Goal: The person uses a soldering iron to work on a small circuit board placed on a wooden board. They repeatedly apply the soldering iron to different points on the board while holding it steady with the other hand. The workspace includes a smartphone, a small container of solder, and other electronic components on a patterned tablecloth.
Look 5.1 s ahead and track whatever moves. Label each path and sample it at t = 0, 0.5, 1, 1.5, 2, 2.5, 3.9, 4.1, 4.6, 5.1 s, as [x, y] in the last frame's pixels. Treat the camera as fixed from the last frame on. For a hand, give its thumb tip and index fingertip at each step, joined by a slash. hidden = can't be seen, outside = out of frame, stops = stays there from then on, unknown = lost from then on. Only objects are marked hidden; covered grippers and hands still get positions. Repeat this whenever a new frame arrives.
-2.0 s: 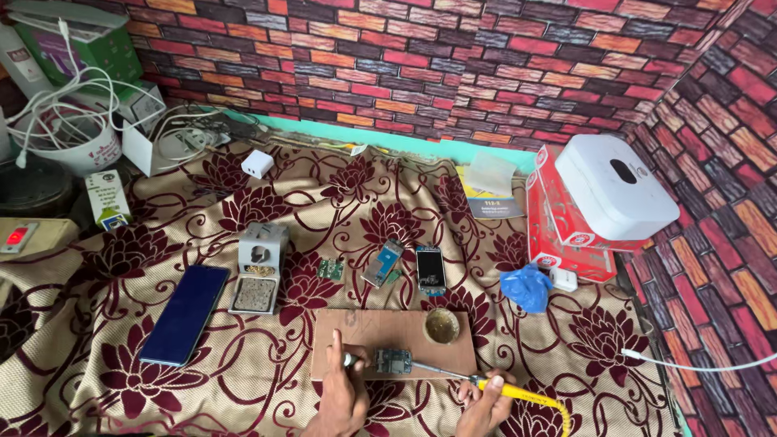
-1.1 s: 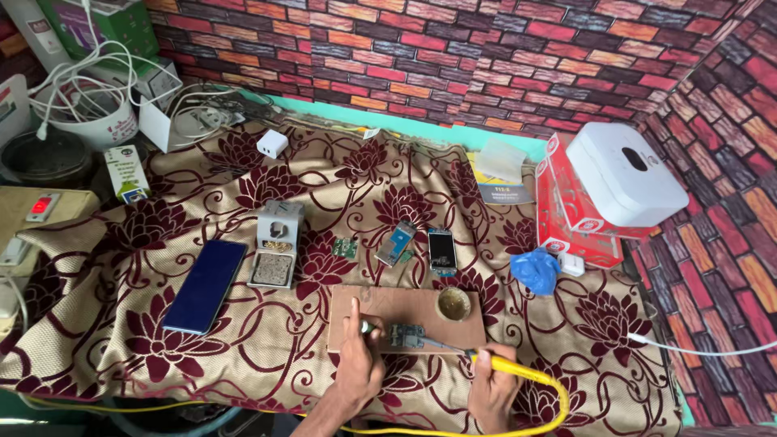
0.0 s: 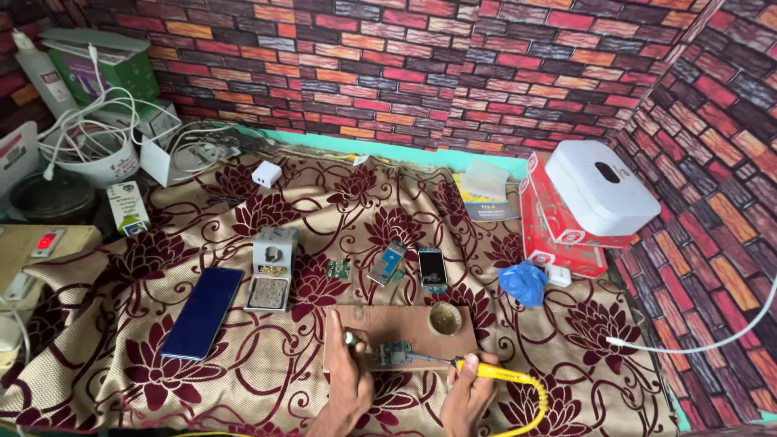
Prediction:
yellow soldering iron: [474, 367] [494, 390] [493, 354] [482, 341] [489, 358] [493, 361] [470, 356] [473, 355] [476, 346] [475, 348]
left hand: [357, 357]/[336, 316] [355, 352]/[335, 316] [343, 329]/[328, 303] [334, 316]/[346, 312] [332, 324]/[341, 310] [352, 350]/[329, 309] stops
right hand: [473, 358]/[465, 360] [489, 381]/[490, 367] [492, 352]/[492, 334] [468, 335]/[476, 315] [492, 341]/[488, 335] [512, 354]/[491, 354] [476, 351]/[465, 352] [481, 342]/[468, 347] [484, 332]/[470, 342] [483, 333]/[467, 341]

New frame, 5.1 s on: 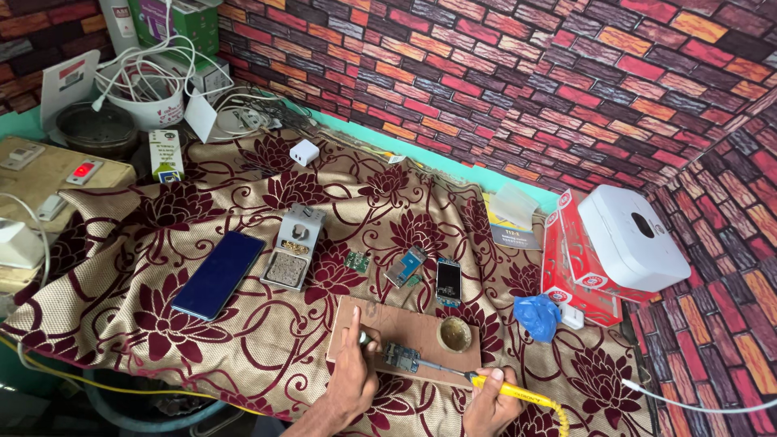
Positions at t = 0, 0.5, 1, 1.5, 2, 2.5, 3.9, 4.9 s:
yellow soldering iron: [488, 384] [485, 385] [479, 379] [483, 382] [483, 382] [481, 377] [480, 370] [480, 385]
right hand: [500, 370]/[481, 375] [495, 370]/[479, 376] [490, 365]/[476, 369] [491, 369]/[478, 373] [489, 368]/[478, 373] [488, 365]/[476, 370] [459, 364]/[467, 362] [477, 371]/[478, 376]

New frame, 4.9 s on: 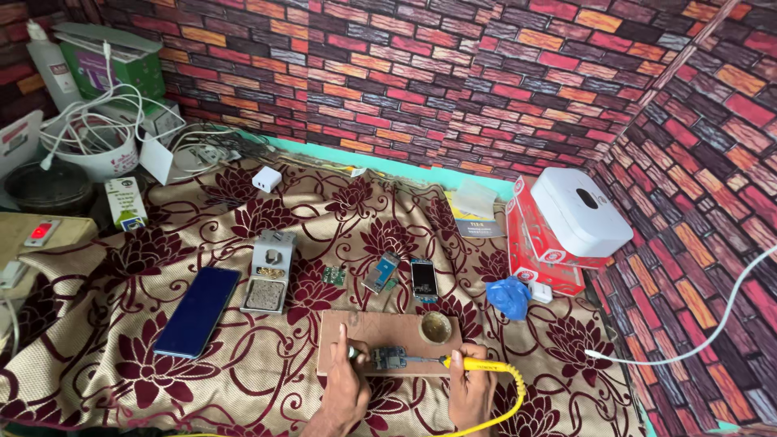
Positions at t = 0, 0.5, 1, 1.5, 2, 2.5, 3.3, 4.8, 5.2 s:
yellow soldering iron: [461, 363] [459, 359] [448, 339] [459, 368] [464, 367] [464, 381] [458, 364] [453, 349] [461, 355]
green-handled screwdriver: [353, 353] [355, 352] [354, 350] [350, 350] [348, 346] [352, 350] [351, 351] [357, 331] [355, 339]
left hand: [356, 364]/[342, 327] [357, 369]/[342, 328] [356, 371]/[341, 326] [352, 366]/[338, 323] [352, 366]/[337, 324] [352, 364]/[341, 327] [352, 369]/[342, 323] [361, 350]/[348, 306] [358, 334]/[345, 305]
right hand: [457, 351]/[458, 355] [452, 350]/[453, 353] [438, 334]/[444, 333] [453, 356]/[454, 358] [463, 355]/[459, 357] [465, 369]/[464, 368] [450, 353]/[451, 351] [441, 341]/[447, 350] [443, 345]/[449, 351]

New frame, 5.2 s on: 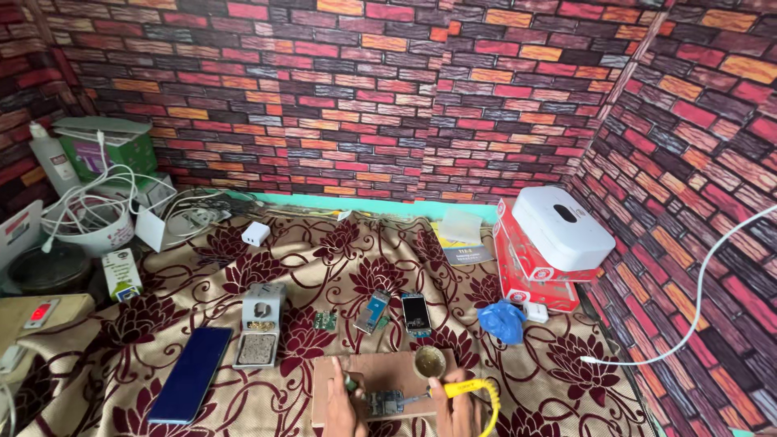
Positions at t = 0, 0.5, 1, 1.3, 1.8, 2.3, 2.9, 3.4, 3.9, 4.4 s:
yellow soldering iron: [453, 388] [469, 400] [480, 435] [480, 395] [472, 396] [473, 434] outside outside outside outside
left hand: [353, 379]/[338, 350] [351, 393]/[336, 360] [357, 410]/[341, 377] [366, 410]/[330, 372] [352, 396]/[326, 362] [355, 409]/[339, 362] [350, 408]/[336, 371] [348, 411]/[333, 370] [348, 414]/[333, 370] [352, 420]/[335, 374]
right hand: [433, 379]/[441, 385] [466, 392]/[468, 394] [471, 430]/[477, 405] [472, 400]/[481, 384] [465, 402]/[468, 387] [465, 429]/[470, 408] outside/[470, 433] outside/[467, 432] outside/[464, 430] [465, 433]/[463, 426]

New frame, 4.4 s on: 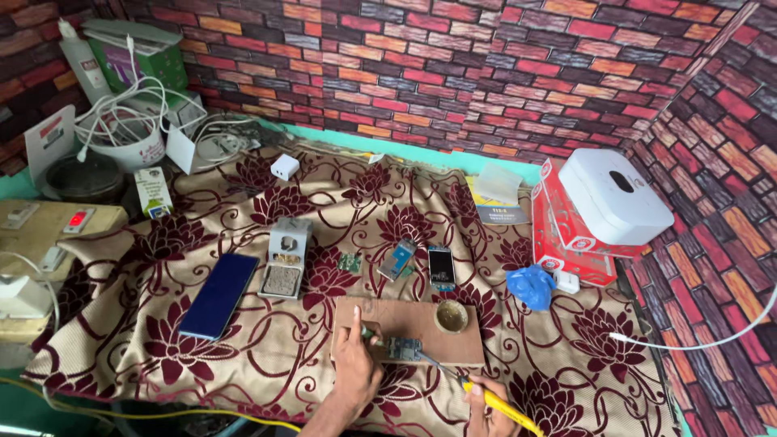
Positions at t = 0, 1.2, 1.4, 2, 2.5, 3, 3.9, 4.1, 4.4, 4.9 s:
yellow soldering iron: [476, 391] [476, 386] [470, 372] [461, 340] [461, 334] [458, 341] [501, 350] [495, 341] [489, 335] [502, 378]
right hand: [478, 384]/[477, 377] [476, 381]/[475, 374] [466, 366]/[464, 368] [448, 338]/[451, 338] [444, 333]/[447, 337] [447, 342]/[449, 337] [503, 350]/[501, 341] [492, 340]/[493, 330] [483, 334]/[483, 325] [519, 379]/[499, 370]

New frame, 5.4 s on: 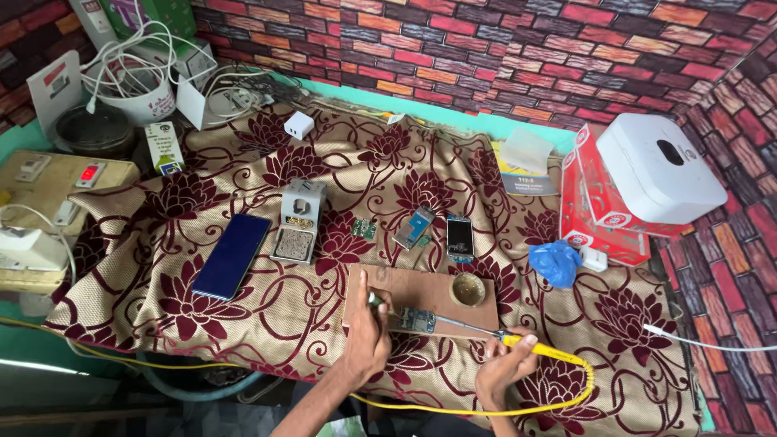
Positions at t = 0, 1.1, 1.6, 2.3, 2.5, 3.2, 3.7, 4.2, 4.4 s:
yellow soldering iron: [515, 341] [509, 342] [486, 339] [507, 343] stops
left hand: [386, 311]/[366, 278] [377, 325]/[371, 278] [382, 324]/[370, 273] [381, 321]/[367, 272] [381, 319]/[368, 272] [385, 323]/[373, 276] stops
right hand: [530, 340]/[505, 337] [524, 335]/[503, 336] [489, 329]/[483, 328] [527, 339]/[505, 338] [521, 333]/[500, 334] [524, 336]/[503, 335] [512, 333]/[497, 332] [523, 331]/[505, 330] [523, 331]/[506, 331]

